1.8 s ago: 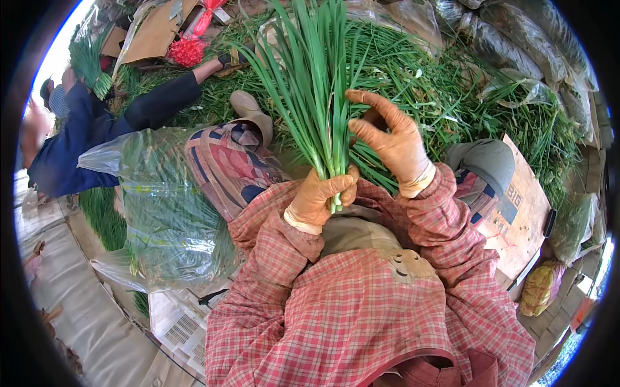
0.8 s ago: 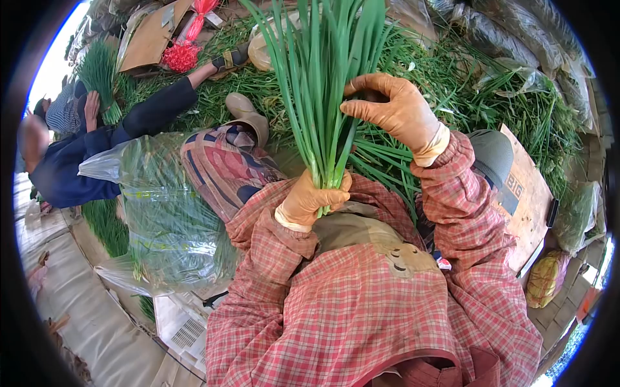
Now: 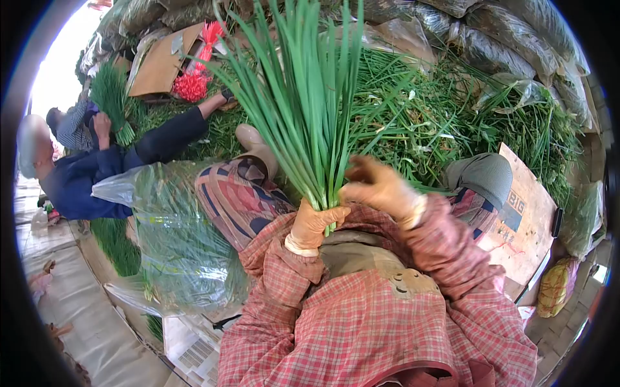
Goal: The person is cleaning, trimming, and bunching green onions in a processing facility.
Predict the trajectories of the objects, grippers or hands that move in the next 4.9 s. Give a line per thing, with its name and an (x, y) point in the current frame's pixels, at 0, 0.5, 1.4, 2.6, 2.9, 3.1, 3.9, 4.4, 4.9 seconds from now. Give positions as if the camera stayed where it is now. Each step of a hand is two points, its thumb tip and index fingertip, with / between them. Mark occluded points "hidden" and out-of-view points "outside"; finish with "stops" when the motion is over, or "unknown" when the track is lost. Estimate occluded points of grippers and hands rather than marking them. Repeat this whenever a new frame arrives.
bunch of green onions: (308, 116) (310, 126) (291, 122) (508, 84) (559, 267) (516, 318) (529, 231) stops
thin red string: (506, 252) (506, 252) (506, 252) (536, 205) (573, 239) (573, 239) hidden hidden hidden
left hand: (347, 213)/(342, 195) (332, 206)/(339, 195) (299, 153)/(312, 151) (528, 154)/(522, 166) (549, 295)/(545, 294) (515, 318)/(510, 315) (331, 100)/(329, 99) (318, 114)/(311, 115) (296, 89)/(293, 92)
right hand: (349, 184)/(352, 154) (327, 186)/(322, 173) (441, 233)/(452, 196) (550, 233)/(566, 230) (551, 284)/(568, 277) (524, 303)/(535, 289) (533, 160)/(542, 147) (342, 105)/(344, 104) (305, 91)/(308, 80)

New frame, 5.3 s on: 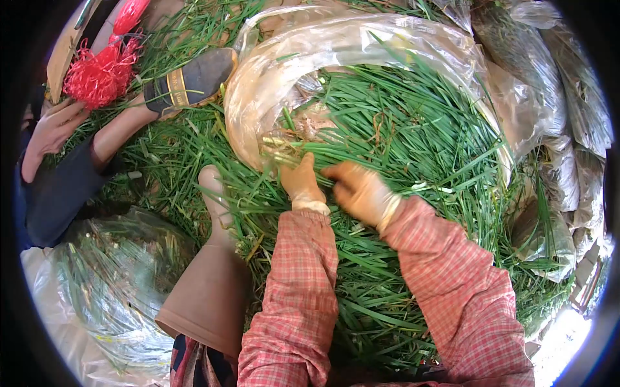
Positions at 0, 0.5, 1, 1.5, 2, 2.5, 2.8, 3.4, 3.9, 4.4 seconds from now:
bunch of green onions: (325, 155) (313, 210) (323, 252) outside hidden hidden hidden hidden hidden outside
left hand: (309, 150)/(294, 145) (316, 234)/(297, 198) (261, 275)/(272, 253) outside unknown
right hand: (344, 179)/(331, 165) (333, 217)/(328, 200) (364, 249)/(371, 218) outside outside outside unknown

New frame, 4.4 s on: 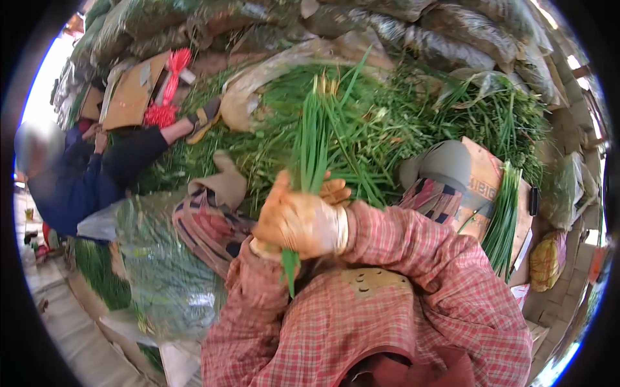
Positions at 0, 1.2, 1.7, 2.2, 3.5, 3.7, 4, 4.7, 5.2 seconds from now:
bunch of green onions: (310, 169) (259, 269) (263, 266) (268, 270) stops
left hand: (284, 170)/(315, 169) (248, 304)/(250, 299) (253, 305)/(253, 296) (258, 304)/(259, 299) (259, 302)/(267, 306) (260, 300)/(268, 303) (260, 302)/(270, 302) (268, 300)/(273, 297) (260, 300)/(270, 300)
right hand: (276, 233)/(263, 221) (347, 117)/(344, 125) (273, 201)/(269, 191) (369, 123)/(368, 101) (288, 206)/(286, 204) (305, 173)/(308, 177) (369, 121)/(374, 123) (305, 225)/(306, 221) (365, 134)/(360, 134)

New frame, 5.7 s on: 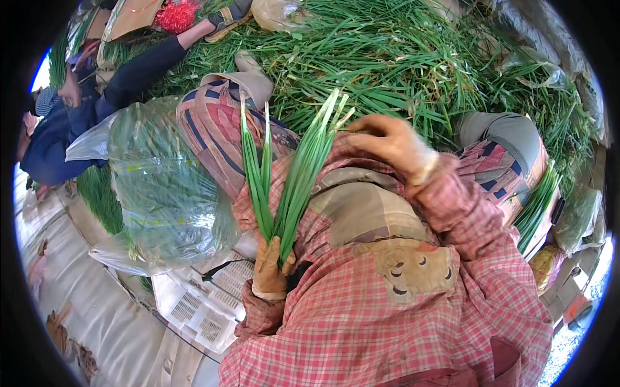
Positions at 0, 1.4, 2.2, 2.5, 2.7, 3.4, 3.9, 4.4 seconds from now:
bunch of green onions: (289, 198) (305, 197) (296, 209) (296, 217) (296, 212) (292, 205) (297, 207) (307, 208)
left hand: (273, 239)/(285, 240) (285, 242)/(291, 238) (266, 252)/(271, 243) (272, 252)/(272, 240) (274, 253)/(275, 242) (277, 249)/(280, 244) (280, 252)/(282, 245) (284, 254)/(288, 245)
right hand: (358, 137)/(361, 129) (451, 78)/(461, 72) (453, 62)/(442, 56) (385, 103)/(383, 93) (345, 159)/(346, 152) (324, 149)/(336, 110) (321, 162)/(326, 151) (345, 161)/(340, 148)

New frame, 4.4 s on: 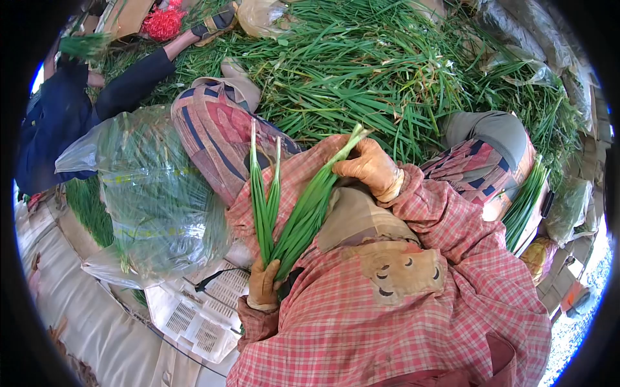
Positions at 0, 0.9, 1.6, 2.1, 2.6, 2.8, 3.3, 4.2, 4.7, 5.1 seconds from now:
bunch of green onions: (298, 215) (296, 210) (294, 212) (298, 212) (296, 214) (299, 211) (294, 219) (300, 213) (303, 211) (273, 187)
left hand: (277, 261)/(280, 252) (277, 258)/(280, 252) (278, 261)/(279, 252) (280, 259)/(280, 251) (280, 259)/(281, 250) (280, 257)/(282, 247) (279, 261)/(282, 252) (283, 259)/(281, 244) (285, 258)/(283, 247) (244, 240)/(251, 225)
right hand: (334, 167)/(329, 154) (473, 63)/(485, 59) (326, 152)/(320, 149) (392, 90)/(390, 88) (325, 150)/(327, 149) (342, 130)/(341, 132) (264, 159)/(266, 149) (334, 126)/(304, 100) (347, 125)/(340, 118) (447, 102)/(449, 86)

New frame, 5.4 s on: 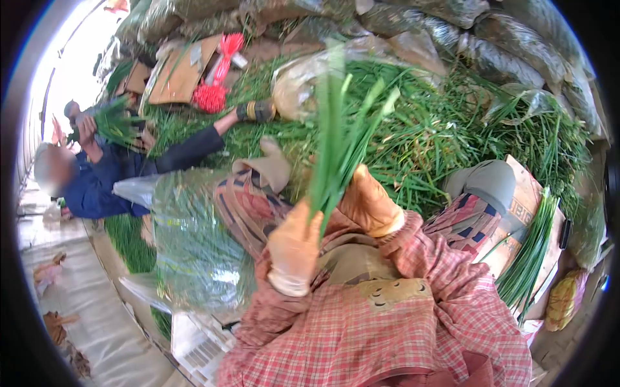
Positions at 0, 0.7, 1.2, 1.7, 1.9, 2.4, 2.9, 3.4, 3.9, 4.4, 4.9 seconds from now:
bunch of green onions: (334, 160) (386, 198) (386, 200) (387, 206) (395, 211) (409, 216) (412, 220) (279, 106) (328, 115) (466, 214) (551, 246)
left hand: (317, 214)/(307, 195) (356, 137)/(381, 126) (380, 151)/(394, 152) (373, 159)/(384, 159) (380, 159)/(387, 158) (403, 177)/(407, 167) (393, 169)/(405, 168) (189, 153)/(199, 153) (190, 142)/(209, 153) (362, 111)/(369, 110) (468, 122)/(468, 115)
right hand: (359, 168)/(328, 148) (391, 215)/(367, 223) (404, 84)/(378, 88) (383, 138)/(382, 130) (390, 170)/(395, 163) (420, 95)/(427, 97) (386, 157)/(389, 154) (488, 146)/(479, 159) (370, 203)/(347, 172) (445, 191)/(450, 175) (549, 246)/(557, 247)

